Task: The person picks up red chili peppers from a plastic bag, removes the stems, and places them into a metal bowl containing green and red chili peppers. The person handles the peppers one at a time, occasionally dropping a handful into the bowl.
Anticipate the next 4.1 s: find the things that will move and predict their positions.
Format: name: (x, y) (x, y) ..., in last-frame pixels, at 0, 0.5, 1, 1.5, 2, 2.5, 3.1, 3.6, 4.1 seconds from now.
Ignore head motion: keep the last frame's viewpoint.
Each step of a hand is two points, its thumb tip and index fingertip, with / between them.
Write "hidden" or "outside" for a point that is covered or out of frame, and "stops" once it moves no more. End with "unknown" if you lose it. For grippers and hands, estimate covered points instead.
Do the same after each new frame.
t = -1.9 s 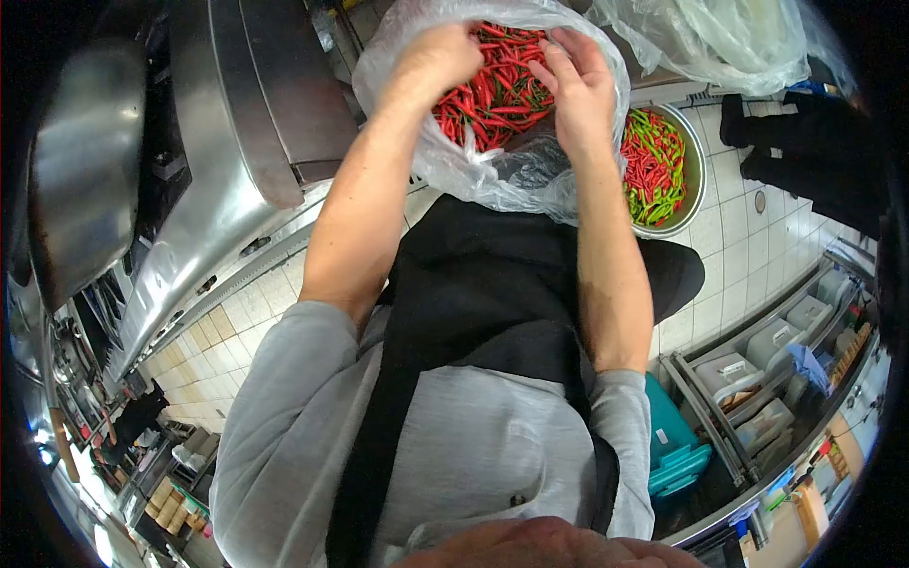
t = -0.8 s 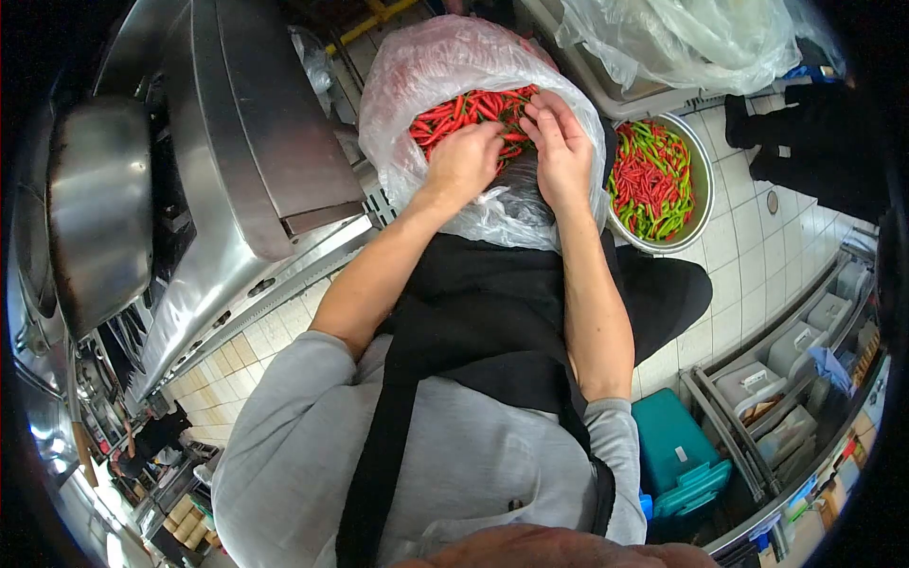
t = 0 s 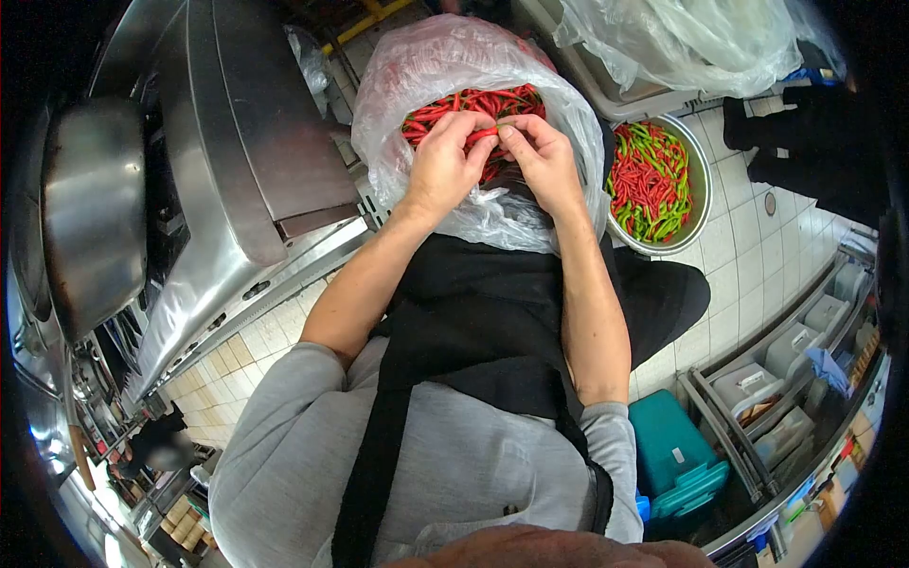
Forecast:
handful of red chili peppers: hidden hidden hidden (543, 117) (551, 127) (538, 135) (509, 152) (505, 153) (539, 134)
red chili pepper: (483, 135) (471, 112) (490, 125) hidden hidden hidden hidden hidden hidden
left hand: (492, 136)/(486, 123) (466, 109)/(476, 102) (483, 113)/(479, 106) (497, 105)/(498, 94) (480, 105)/(481, 98) (487, 106)/(481, 108) (468, 88)/(462, 90) (488, 113)/(484, 103) (482, 119)/(477, 107)
right hand: (503, 132)/(498, 126) (513, 129)/(505, 125) (504, 132)/(508, 116) (531, 116)/(523, 102) (523, 118)/(521, 108) (510, 124)/(507, 121) (489, 150)/(484, 140) (481, 150)/(485, 143) (517, 124)/(516, 119)

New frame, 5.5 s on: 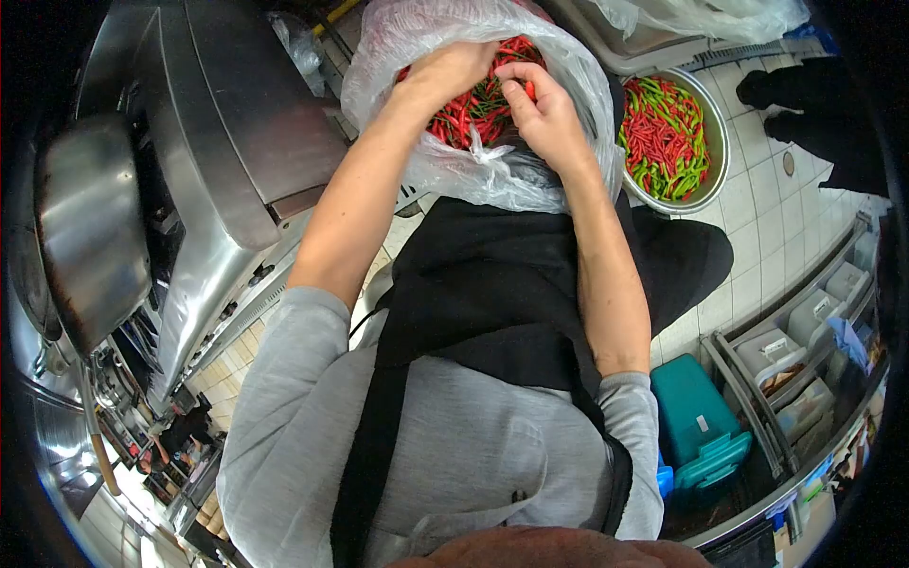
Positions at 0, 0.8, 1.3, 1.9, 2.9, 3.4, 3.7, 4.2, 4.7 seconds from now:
handful of red chili peppers: (530, 89) (543, 87) (536, 88) (528, 90) (538, 92) (534, 90) (543, 102) (546, 98) (522, 100)
red chili pepper: hidden hidden hidden hidden hidden (490, 89) (515, 93) (535, 106) hidden
left hand: (498, 45)/(491, 38) (500, 87)/(485, 76) (513, 91)/(502, 80) (447, 37)/(436, 45) (441, 101)/(447, 89) (494, 98)/(485, 86) (435, 71)/(432, 61) (454, 62)/(445, 67) (477, 65)/(464, 73)
right hand: (506, 80)/(500, 71) (515, 76)/(510, 81) (529, 80)/(519, 82) (499, 80)/(500, 91) (554, 55)/(522, 57) (506, 72)/(499, 77) (539, 73)/(528, 76) (546, 69)/(532, 71) (487, 99)/(488, 96)

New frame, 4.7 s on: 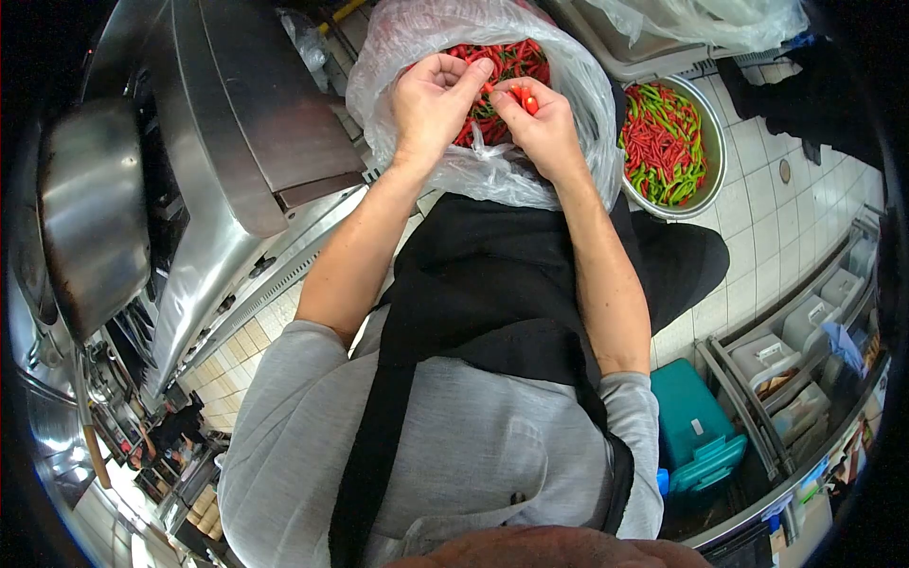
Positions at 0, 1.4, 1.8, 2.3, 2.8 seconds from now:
handful of red chili peppers: (527, 101) (526, 96) (554, 103) (539, 92) (513, 108)
red chili pepper: hidden (499, 78) (543, 75) hidden hidden
left hand: (484, 65)/(471, 72) (493, 66)/(493, 67) (479, 107)/(469, 96) (489, 90)/(486, 82) (476, 80)/(476, 86)
right hand: (494, 98)/(494, 95) (496, 90)/(495, 87) (555, 74)/(542, 72) (510, 84)/(506, 85) (485, 107)/(484, 101)

